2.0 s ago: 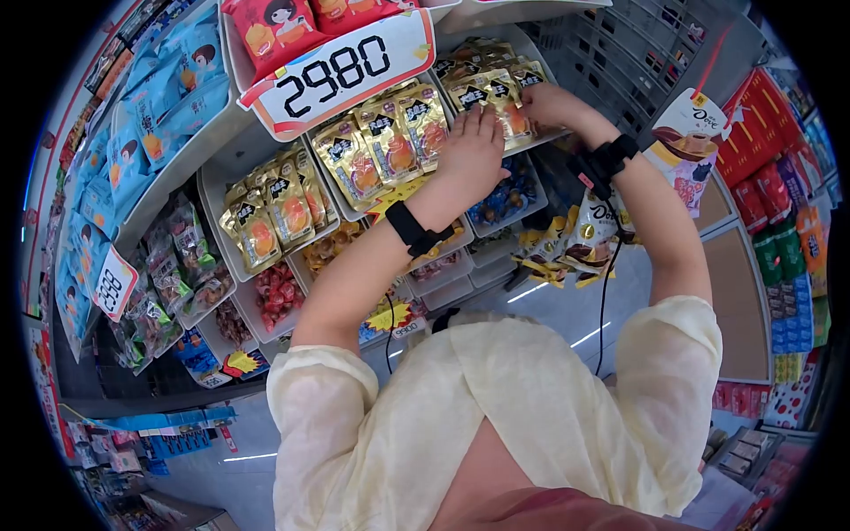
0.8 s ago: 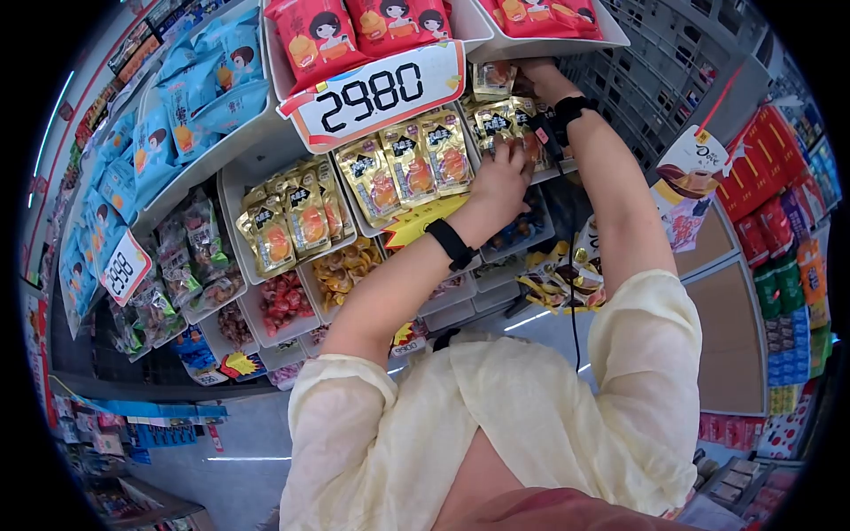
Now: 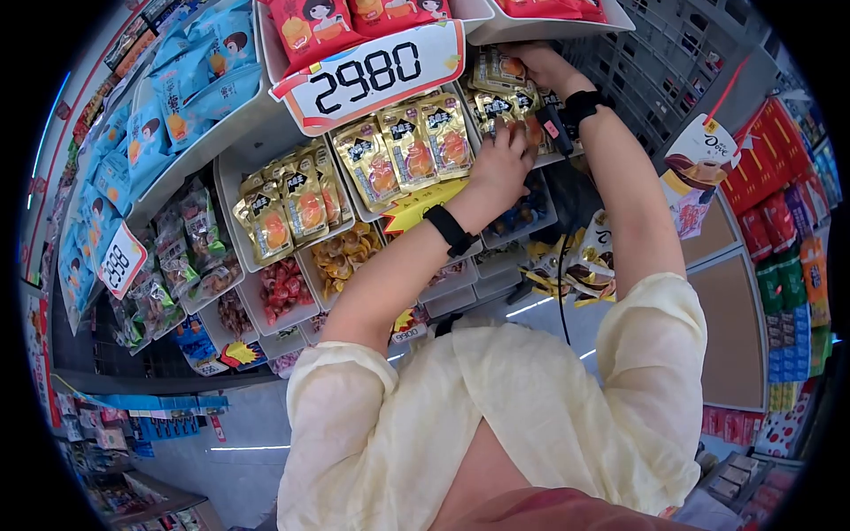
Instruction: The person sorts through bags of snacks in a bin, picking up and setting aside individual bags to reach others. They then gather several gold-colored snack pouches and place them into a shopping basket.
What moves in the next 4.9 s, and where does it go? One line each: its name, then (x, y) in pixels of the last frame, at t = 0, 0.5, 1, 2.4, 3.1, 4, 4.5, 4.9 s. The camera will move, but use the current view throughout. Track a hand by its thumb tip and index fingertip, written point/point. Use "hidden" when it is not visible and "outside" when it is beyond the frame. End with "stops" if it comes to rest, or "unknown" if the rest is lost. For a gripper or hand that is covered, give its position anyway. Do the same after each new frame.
bunch of gold snack pouches: (498, 69) (483, 62) (484, 65) (533, 66) (555, 102) (541, 96) (517, 106) (505, 115)
left hand: (522, 188)/(533, 144) (518, 184)/(534, 148) (520, 185)/(537, 141) (535, 174)/(529, 138) (484, 82)/(479, 63) (541, 92)/(506, 77) (494, 109)/(472, 90) (500, 88)/(494, 91)
right hand: (496, 42)/(496, 38) (483, 57)/(488, 41) (513, 56)/(513, 49) (572, 71)/(576, 60) (585, 105)/(594, 118) (569, 107)/(564, 112) (557, 101)/(559, 97) (516, 138)/(526, 98)

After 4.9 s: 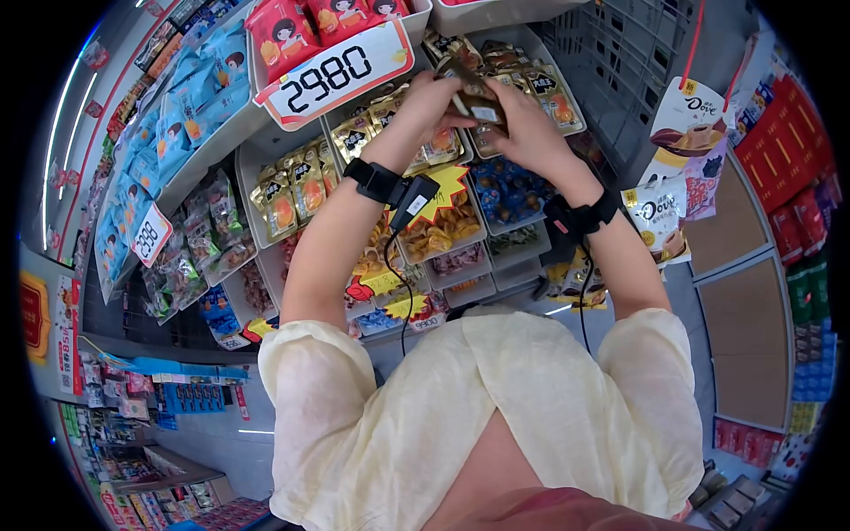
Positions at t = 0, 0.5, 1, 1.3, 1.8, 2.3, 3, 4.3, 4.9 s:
bunch of gold snack pouches: (474, 98) (507, 85) (500, 83) (497, 95) (503, 91) (500, 99) (489, 115) (468, 119) (481, 111)
left hand: (464, 74)/(466, 77) (501, 97)/(474, 74) (510, 104)/(490, 100) (499, 92)/(497, 92) (479, 96)/(476, 84) (467, 85)/(470, 89) (471, 77)/(497, 92) (474, 121)/(478, 115) (459, 96)/(467, 99)
right hand: (487, 119)/(492, 79) (508, 95)/(501, 86) (518, 85)/(498, 92) (505, 97)/(502, 92) (526, 98)/(519, 81) (528, 98)/(519, 88) (488, 96)/(478, 95) (492, 148)/(484, 89) (476, 112)/(485, 104)

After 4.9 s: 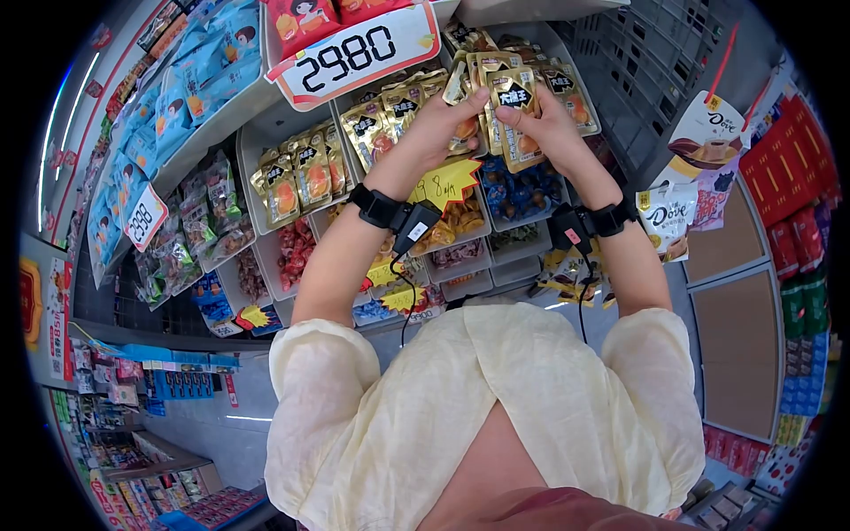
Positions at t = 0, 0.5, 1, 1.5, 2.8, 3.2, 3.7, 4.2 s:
bunch of gold snack pouches: (503, 106) (503, 105) (503, 106) (477, 127) (499, 105) (534, 105) (521, 122) (527, 129)
left hand: (483, 88)/(489, 92) (478, 87)/(479, 92) (469, 99)/(464, 104) (470, 111)/(466, 121) (489, 84)/(501, 101) (461, 85)/(478, 106) (505, 91)/(504, 94) (443, 72)/(453, 74)
right hand: (499, 106)/(506, 99) (515, 98)/(519, 80) (519, 98)/(524, 88) (506, 154)/(478, 109) (494, 125)/(516, 92) (541, 99)/(542, 84) (524, 113)/(514, 102) (542, 113)/(527, 109)

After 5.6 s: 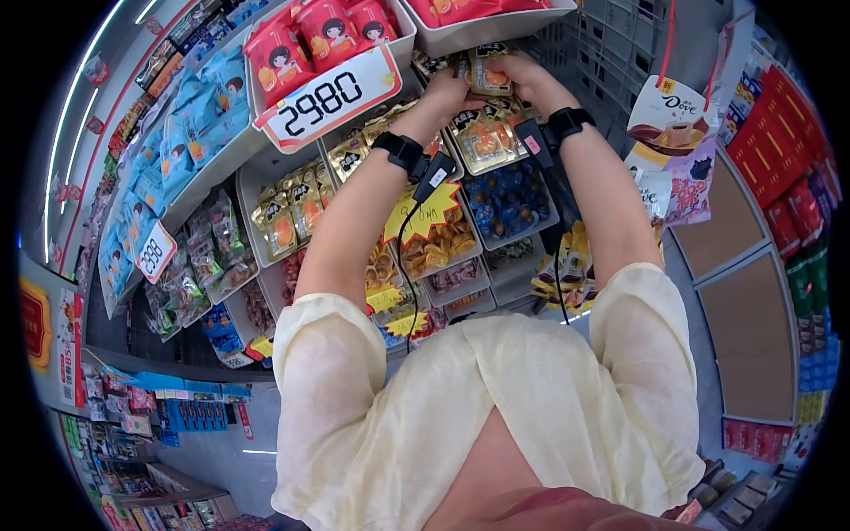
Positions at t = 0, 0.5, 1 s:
bunch of gold snack pouches: (486, 72) (475, 69) (466, 68)
left hand: (470, 80)/(476, 75) (491, 101)/(476, 89) (487, 103)/(471, 80)

